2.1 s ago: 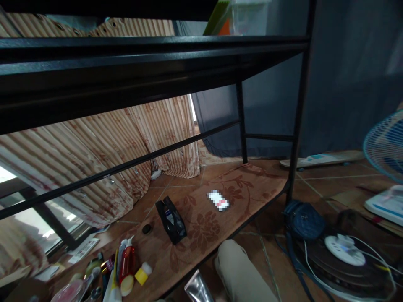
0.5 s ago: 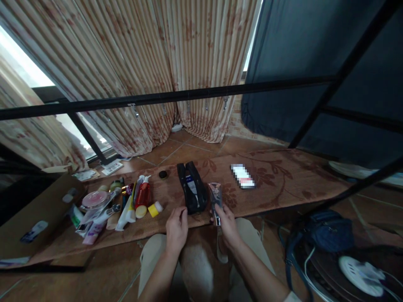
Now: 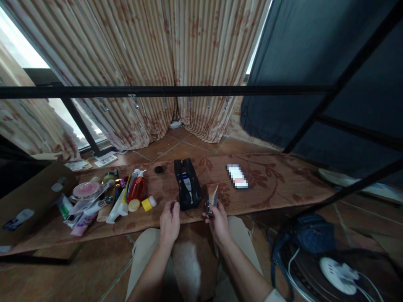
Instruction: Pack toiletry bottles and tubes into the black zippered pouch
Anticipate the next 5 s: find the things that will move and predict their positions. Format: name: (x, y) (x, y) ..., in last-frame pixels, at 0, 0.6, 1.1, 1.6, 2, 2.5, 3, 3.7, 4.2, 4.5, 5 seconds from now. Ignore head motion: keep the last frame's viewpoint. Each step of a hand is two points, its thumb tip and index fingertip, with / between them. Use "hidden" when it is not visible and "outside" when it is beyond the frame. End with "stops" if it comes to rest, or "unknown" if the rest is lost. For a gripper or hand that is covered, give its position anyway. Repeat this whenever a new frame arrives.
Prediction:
shiny silver tube: (212, 201) (212, 205) (215, 198) (213, 203) (211, 206) (212, 199) (216, 202) (215, 203) (211, 205) (210, 204) (200, 211)
left hand: (177, 204)/(178, 203) (176, 207)/(176, 208) (187, 225)/(184, 217) stops
right hand: (210, 204)/(213, 199) (209, 204)/(207, 207) (208, 210)/(209, 207) (206, 209)/(207, 210) (207, 209)/(207, 214) (206, 214)/(206, 211) (205, 217)/(205, 213) (204, 214)/(205, 213) (204, 212)/(204, 215) (205, 212)/(203, 215) (193, 234)/(194, 223)

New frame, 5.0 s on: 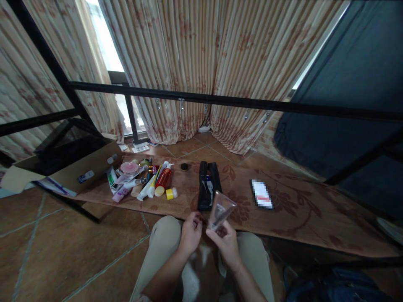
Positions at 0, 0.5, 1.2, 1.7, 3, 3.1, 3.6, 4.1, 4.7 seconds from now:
shiny silver tube: (220, 212) (187, 203) (184, 182) stops
white tube with purple print: (161, 174) (161, 174) (165, 167) hidden (206, 177) (209, 177) (210, 183) stops
left hand: (200, 222)/(202, 216) (168, 196)/(168, 191) (165, 176)/(161, 179) unknown
right hand: (207, 231)/(210, 223) (189, 218)/(189, 216) (185, 212)/(182, 207) (219, 197)/(214, 192) (221, 195)/(220, 192) (221, 195)/(220, 192) (223, 195)/(222, 191) (231, 192)/(225, 192) (224, 193)/(221, 198)

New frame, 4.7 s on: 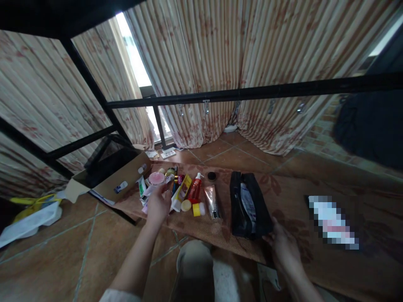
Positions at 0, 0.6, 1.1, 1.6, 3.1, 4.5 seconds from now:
blue and black makeup brush: hidden hidden hidden (174, 168) (315, 291) (273, 207)
left hand: (170, 190)/(170, 185) (183, 168)/(180, 167) unknown
right hand: (271, 218)/(266, 221) (266, 210)/(258, 213) (265, 209)/(258, 212) (264, 211)/(258, 212) outside/(273, 287) (275, 219)/(272, 216)

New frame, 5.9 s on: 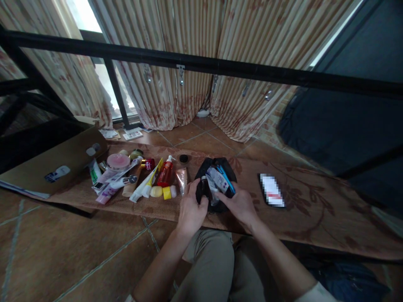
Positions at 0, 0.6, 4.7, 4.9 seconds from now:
left hand: (203, 196)/(200, 179) (203, 197)/(202, 179) (219, 197)/(223, 191) (219, 194)/(223, 193)
right hand: (216, 193)/(223, 187) (227, 184)/(230, 180) (227, 184)/(226, 185) (227, 183)/(226, 183)

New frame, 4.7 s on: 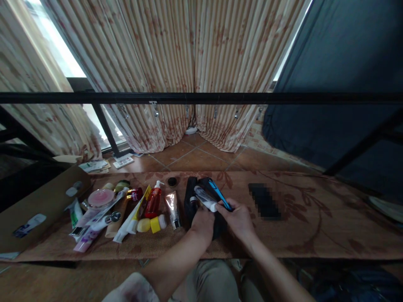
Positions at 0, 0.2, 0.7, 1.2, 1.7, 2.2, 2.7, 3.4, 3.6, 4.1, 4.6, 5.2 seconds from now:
left hand: (212, 219)/(216, 211) (211, 217)/(215, 214) (208, 239)/(219, 227) (197, 227)/(200, 210) (196, 221)/(194, 210) (201, 200)/(202, 199) (203, 205)/(202, 199) (203, 207)/(208, 197) (201, 199)/(207, 193) (191, 194)/(187, 180) (183, 215)/(182, 210) (157, 238)/(160, 221)
right hand: (216, 205)/(217, 206) (216, 204)/(216, 203) (218, 205)/(218, 206) (221, 207)/(223, 200) (221, 213)/(218, 217) (222, 212)/(219, 216) (223, 209)/(220, 214) (224, 208)/(221, 215) (224, 208)/(221, 214) (224, 208)/(223, 216) (222, 210)/(220, 216) (221, 212)/(221, 215)

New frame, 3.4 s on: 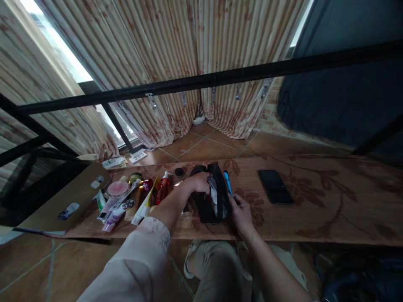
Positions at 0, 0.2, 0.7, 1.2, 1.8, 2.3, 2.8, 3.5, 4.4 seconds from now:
blue and black makeup brush: (228, 184) (229, 184) (230, 184) (226, 186) (227, 187) (229, 186) (230, 184) (222, 176) (232, 178)
small yellow bottle with pale cap: (163, 209) (163, 209) (163, 209) (163, 209) (165, 211) (174, 205) (186, 207) (202, 186) (204, 202)
left hand: (207, 194)/(213, 185) (205, 186)/(211, 180) (194, 182)/(189, 169) (188, 202)/(188, 197) (166, 221)/(168, 207) (179, 209)/(177, 196) (187, 203)/(187, 201) (206, 192)/(202, 186) (199, 207)/(206, 204)
right hand: (227, 194)/(225, 201) (228, 194)/(225, 200) (227, 195)/(228, 201) (225, 196)/(225, 202) (224, 198)/(226, 201) (225, 196)/(227, 201) (229, 192)/(227, 200) (219, 192)/(222, 180) (228, 194)/(230, 185)

